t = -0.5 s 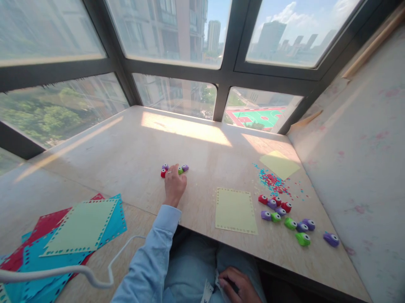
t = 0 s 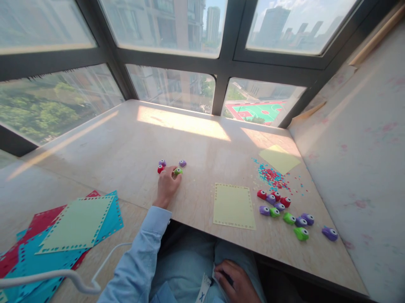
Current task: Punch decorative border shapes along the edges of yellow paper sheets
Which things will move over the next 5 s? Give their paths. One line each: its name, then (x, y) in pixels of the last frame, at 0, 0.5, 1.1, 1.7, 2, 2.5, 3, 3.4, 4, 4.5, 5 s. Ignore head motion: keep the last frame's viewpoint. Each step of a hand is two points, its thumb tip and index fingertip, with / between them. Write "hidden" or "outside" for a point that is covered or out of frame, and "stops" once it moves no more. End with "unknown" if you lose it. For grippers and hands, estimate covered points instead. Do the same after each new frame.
red craft punch: (160, 169) (162, 169) (174, 182) (212, 202) (213, 204) (213, 200) stops
left hand: (179, 174)/(178, 168) (165, 174)/(162, 165) (177, 185)/(175, 180) (217, 208)/(213, 197) (213, 208)/(215, 196) (211, 205)/(214, 192) (210, 202)/(213, 193) (210, 202)/(214, 194) (217, 207)/(215, 195) (219, 210)/(215, 195) (219, 210)/(216, 195)
right hand: (216, 273)/(214, 280) (216, 273)/(214, 280) (216, 272)/(213, 278) (225, 274)/(221, 280) (266, 241)/(265, 227) (252, 231)/(257, 216) (253, 231)/(256, 217) (253, 232)/(253, 218) (252, 225)/(247, 215) (254, 228)/(255, 215) (249, 207)/(240, 208)

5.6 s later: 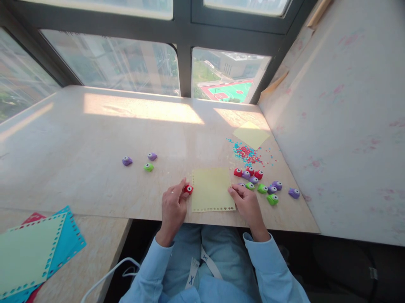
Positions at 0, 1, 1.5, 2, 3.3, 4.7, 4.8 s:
left hand: (185, 191)/(187, 179) (188, 191)/(192, 184) (188, 191)/(192, 184) (193, 191)/(192, 186) (190, 190)/(192, 185) stops
right hand: (229, 188)/(226, 187) (234, 187)/(230, 186) (234, 188)/(231, 187) (233, 188)/(230, 186) (234, 189)/(231, 186) (211, 196)/(205, 190) (212, 195)/(205, 190)

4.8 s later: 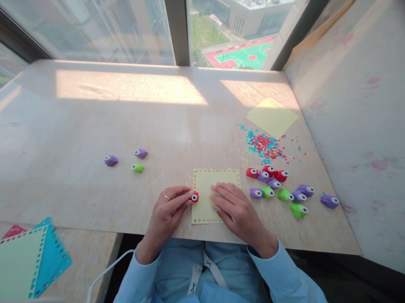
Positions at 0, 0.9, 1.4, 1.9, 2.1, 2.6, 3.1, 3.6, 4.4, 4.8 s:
left hand: (188, 201)/(195, 193) (186, 198)/(195, 193) (189, 201)/(192, 188) (189, 214)/(195, 195) (190, 215)/(197, 199) (195, 199)/(185, 197) (198, 197)/(185, 198) (202, 205)/(185, 199) (197, 203)/(189, 192) (196, 198)/(193, 188)
right hand: (217, 206)/(208, 199) (219, 204)/(208, 198) (220, 204)/(209, 199) (225, 203)/(216, 199) (225, 203)/(215, 199) (225, 201)/(217, 198) (233, 206)/(225, 204) (239, 211)/(232, 209) stops

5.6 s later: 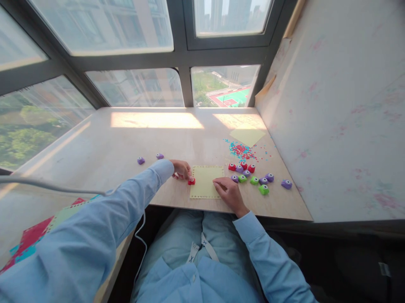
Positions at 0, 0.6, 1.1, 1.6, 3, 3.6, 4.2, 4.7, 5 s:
red craft punch: (191, 181) (186, 179) (186, 175) (215, 188) (230, 185) stops
left hand: (193, 183)/(188, 177) (187, 179)/(185, 179) (187, 178)/(188, 177) (216, 192)/(216, 187) (220, 192)/(218, 182) stops
right hand: (216, 183)/(212, 184) (216, 183)/(212, 184) (223, 183)/(219, 182) (220, 192)/(218, 190) (231, 187)/(227, 180) stops

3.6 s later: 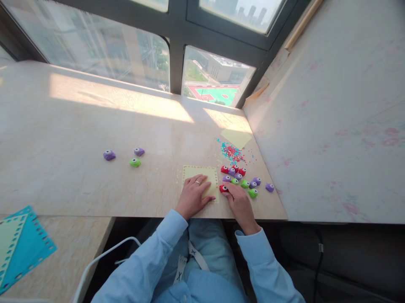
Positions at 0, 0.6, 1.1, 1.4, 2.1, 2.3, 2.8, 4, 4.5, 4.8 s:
red craft punch: (224, 189) (224, 188) (222, 187) (222, 186) (222, 188) (222, 188) (220, 187) (217, 189) stops
right hand: (226, 190)/(220, 183) (226, 190)/(221, 182) (225, 189)/(220, 182) (226, 189)/(220, 182) (227, 190)/(221, 185) (227, 190)/(220, 184) (224, 189)/(219, 183) (220, 193)/(216, 188) stops

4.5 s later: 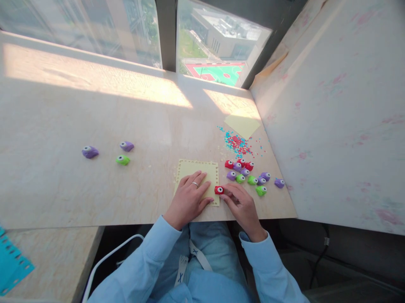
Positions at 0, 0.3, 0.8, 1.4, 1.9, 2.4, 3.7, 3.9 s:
right hand: (223, 194)/(220, 189) (223, 193)/(219, 187) (222, 194)/(219, 186) (224, 193)/(219, 185) (231, 187)/(231, 182) (217, 185)/(223, 187) (218, 187)/(220, 184) (220, 186)/(219, 185)

